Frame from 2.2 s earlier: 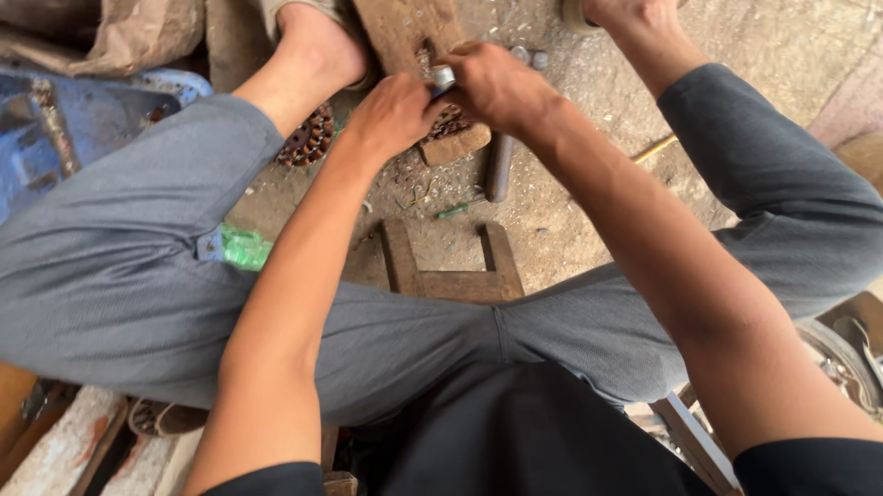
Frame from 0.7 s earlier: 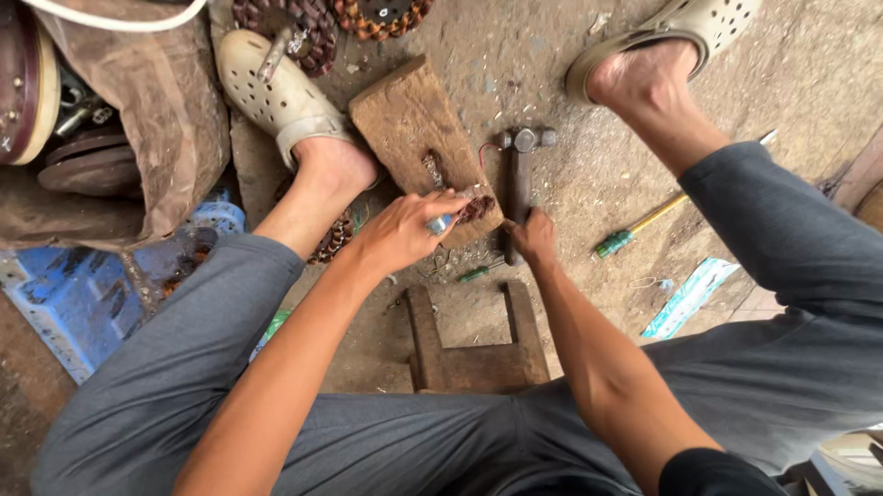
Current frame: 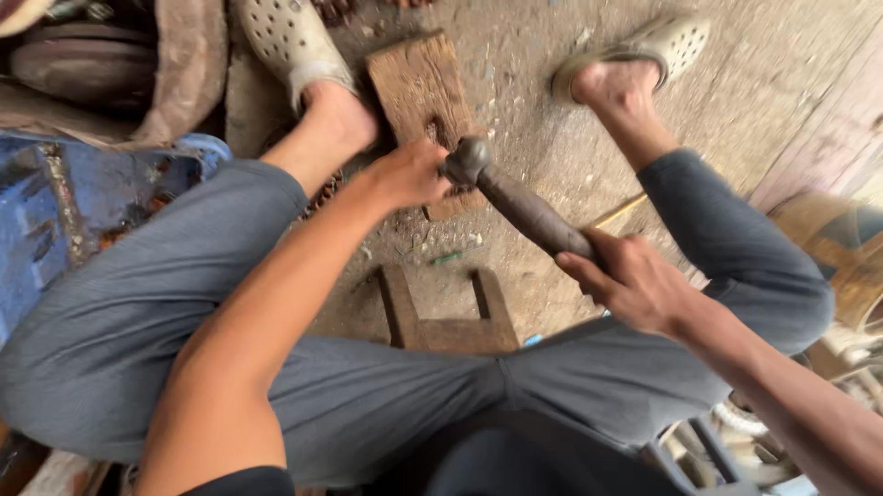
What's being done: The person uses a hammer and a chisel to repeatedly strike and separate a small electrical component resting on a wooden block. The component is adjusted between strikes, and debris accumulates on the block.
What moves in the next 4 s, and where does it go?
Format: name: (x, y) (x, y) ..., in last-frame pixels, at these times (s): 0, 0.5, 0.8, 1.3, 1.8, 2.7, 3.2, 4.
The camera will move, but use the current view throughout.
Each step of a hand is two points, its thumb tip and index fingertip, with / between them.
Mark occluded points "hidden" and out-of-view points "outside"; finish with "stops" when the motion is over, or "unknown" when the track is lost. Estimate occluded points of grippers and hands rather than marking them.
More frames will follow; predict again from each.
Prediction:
ball-peen hammer with wooden handle: (524, 209) (588, 145) (563, 170) (595, 129) (562, 187) (613, 290) (599, 250) (539, 202)
blue-handled chisel: (448, 171) (468, 166) (468, 170) (474, 180) (470, 187) (434, 199) (385, 134) hidden
left hand: (450, 173)/(443, 176) (468, 170)/(454, 175) (470, 180)/(455, 183) (469, 188)/(461, 190) (466, 198)/(454, 186) (460, 142)/(439, 146) (396, 131)/(375, 121) (427, 177)/(419, 172)
right hand: (563, 262)/(581, 268) (591, 216)/(599, 217) (585, 222)/(598, 228) (583, 217)/(597, 245) (585, 248)/(602, 273) (621, 317)/(605, 337) (603, 269)/(592, 290) (542, 218)/(557, 230)

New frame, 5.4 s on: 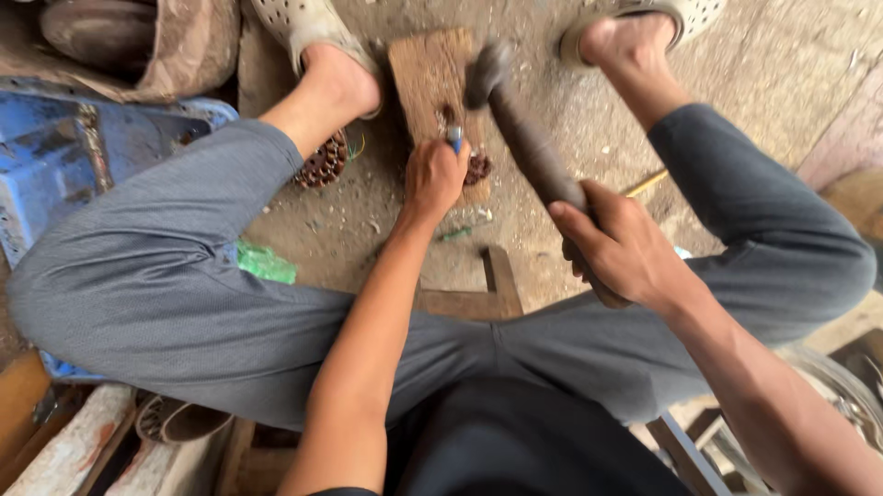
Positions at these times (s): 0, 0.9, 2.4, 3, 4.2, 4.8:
blue-handled chisel: (454, 141) (386, 110) (403, 170) hidden (450, 190) (455, 162)
small copper-wound motor stator: (470, 168) (470, 168) (467, 175) (443, 172) (467, 175) (467, 175)
left hand: (467, 143)/(451, 159) (416, 104)/(411, 133) (402, 174)/(407, 147) (432, 179)/(431, 149) (464, 188)/(457, 175) (469, 161)/(460, 147)
right hand: (543, 210)/(557, 229) (547, 180)/(555, 173) (464, 193)/(464, 189) (446, 155)/(450, 145) (521, 198)/(543, 196) (556, 220)/(547, 217)

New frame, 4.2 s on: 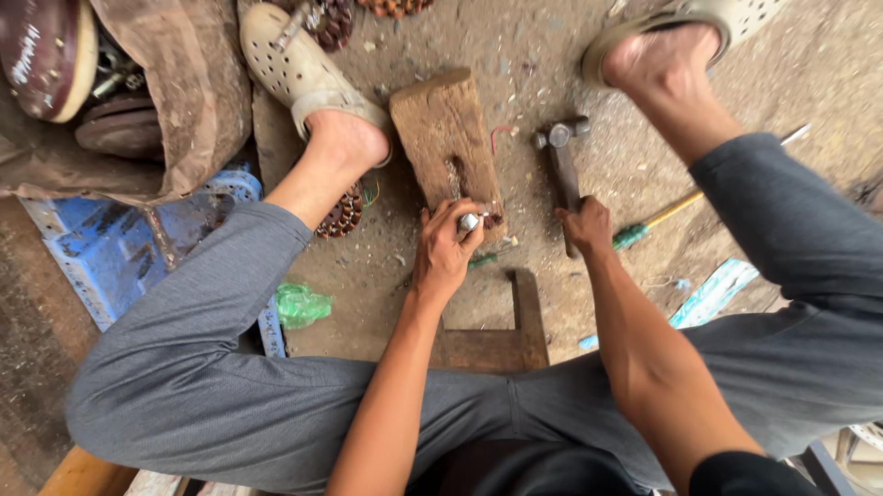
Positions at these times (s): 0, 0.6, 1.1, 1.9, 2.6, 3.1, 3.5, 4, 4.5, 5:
ball-peen hammer with wooden handle: (566, 179) (567, 219) (538, 262) (557, 166) (588, 186) stops
blue-handled chisel: (468, 225) (473, 192) (476, 199) (376, 185) (498, 189) (626, 185) (655, 205) (489, 203) (485, 208) (473, 207)
small copper-wound motor stator: (483, 219) (483, 219) (483, 219) (483, 219) (495, 219) (443, 187) (465, 193) (472, 196) (482, 198) (486, 196)
left hand: (482, 222)/(474, 208) (486, 190)/(477, 175) (491, 191)/(479, 167) (379, 164)/(384, 165) (494, 201)/(482, 156) (412, 185)/(408, 155) (451, 180)/(453, 141) (455, 187)/(463, 156) (454, 179)/(461, 164) (458, 175)/(462, 161)
right hand: (554, 205)/(579, 199) (572, 276)/(566, 262) (552, 291)/(562, 286) (547, 210)/(561, 183) (487, 208)/(495, 194) (610, 178)/(650, 162) (640, 202)/(675, 192) (514, 237)/(493, 212) (509, 245)/(490, 215) (500, 245)/(474, 217)

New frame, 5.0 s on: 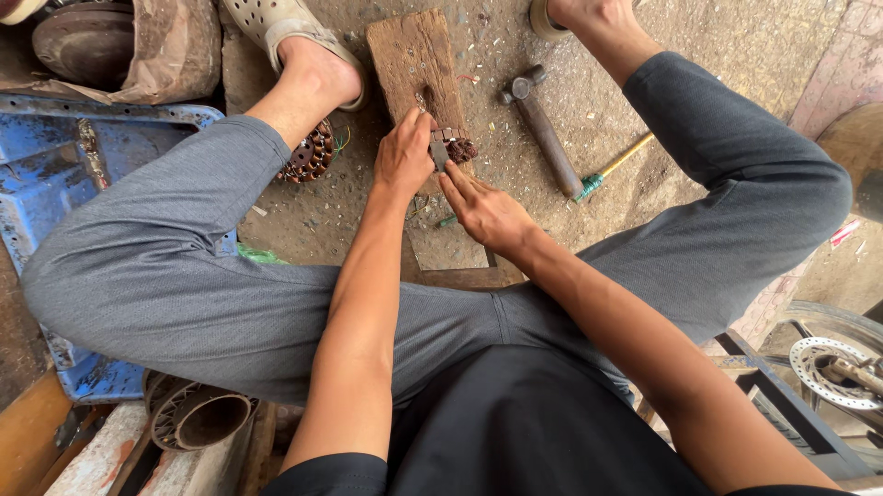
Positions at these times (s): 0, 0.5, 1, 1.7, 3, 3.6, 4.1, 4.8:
blue-handled chisel: (441, 160) (435, 123) (437, 122) (433, 119) (421, 114) (427, 122) (429, 129) (428, 170)
left hand: (424, 143)/(428, 127) (422, 138)/(418, 107) (440, 129)/(433, 131) (441, 130)/(427, 130) (432, 136)/(426, 123) (436, 137)/(421, 135) (439, 152)/(429, 151) (430, 171)/(451, 144)
right hand: (469, 198)/(443, 168) (443, 132)/(436, 118) (432, 134)/(437, 99) (699, 226)/(748, 175) (730, 228)/(776, 202) (418, 118)/(413, 101) (437, 129)/(435, 106) (524, 160)/(546, 166)

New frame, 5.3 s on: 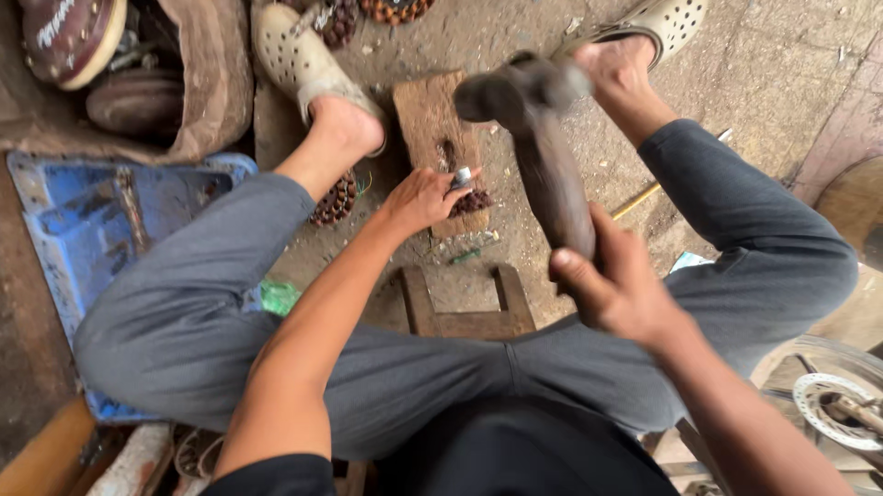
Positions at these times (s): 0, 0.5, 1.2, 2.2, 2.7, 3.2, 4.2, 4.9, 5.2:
ball-peen hammer with wooden handle: (549, 179) (527, 216) (533, 197) (552, 171) (538, 203) (530, 223) (535, 234) (499, 259) (638, 231)
blue-handled chisel: (461, 179) (462, 180) (477, 191) (453, 190) (469, 200) (469, 212) (461, 227) (453, 221) (445, 205)
left hand: (465, 191)/(473, 175) (469, 184)/(457, 184) (472, 202)/(475, 187) (458, 202)/(456, 197) (472, 213)/(470, 198) (475, 229)/(467, 213) (463, 235)/(463, 215) (455, 225)/(455, 205) (468, 214)/(458, 179)
right hand: (554, 257)/(560, 240) (550, 251)/(572, 234) (565, 233)/(589, 238) (572, 256)/(588, 231) (558, 257)/(568, 231) (557, 277)/(573, 250) (546, 284)/(565, 271) (530, 298)/(554, 285) (633, 280)/(639, 284)

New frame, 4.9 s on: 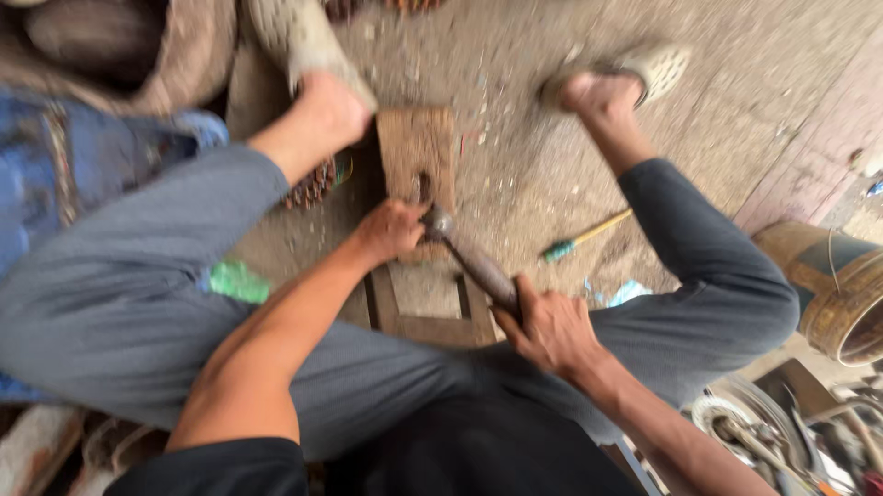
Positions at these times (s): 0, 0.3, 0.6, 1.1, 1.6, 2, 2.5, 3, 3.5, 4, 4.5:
ball-peen hammer with wooden handle: (480, 270) (612, 260) (644, 299) (616, 310) (613, 286) (617, 287) (578, 276) (511, 242) (581, 303) (570, 285) (535, 276)
blue-handled chisel: (426, 220) (425, 206) (418, 209) (407, 214) (401, 200) (414, 202) (429, 205) (426, 206) (421, 169) (400, 187) (420, 194)
left hand: (428, 225)/(430, 205) (448, 218)/(441, 181) (451, 201)/(428, 202) (425, 170)/(407, 174) (406, 193)/(389, 189) (415, 191)/(409, 195) (437, 202)/(436, 203) (436, 210)/(428, 208) (439, 174)/(416, 178) (414, 209)/(415, 197) (426, 214)/(421, 196)
right hand: (501, 311)/(525, 300) (598, 306)/(600, 310) (625, 327)/(621, 336) (603, 333)/(602, 342) (602, 311)/(598, 322) (604, 311)/(601, 322) (566, 308)/(576, 309) (517, 301)/(536, 278) (570, 326)/(567, 329) (558, 317)/(558, 315) (530, 324)/(538, 307)

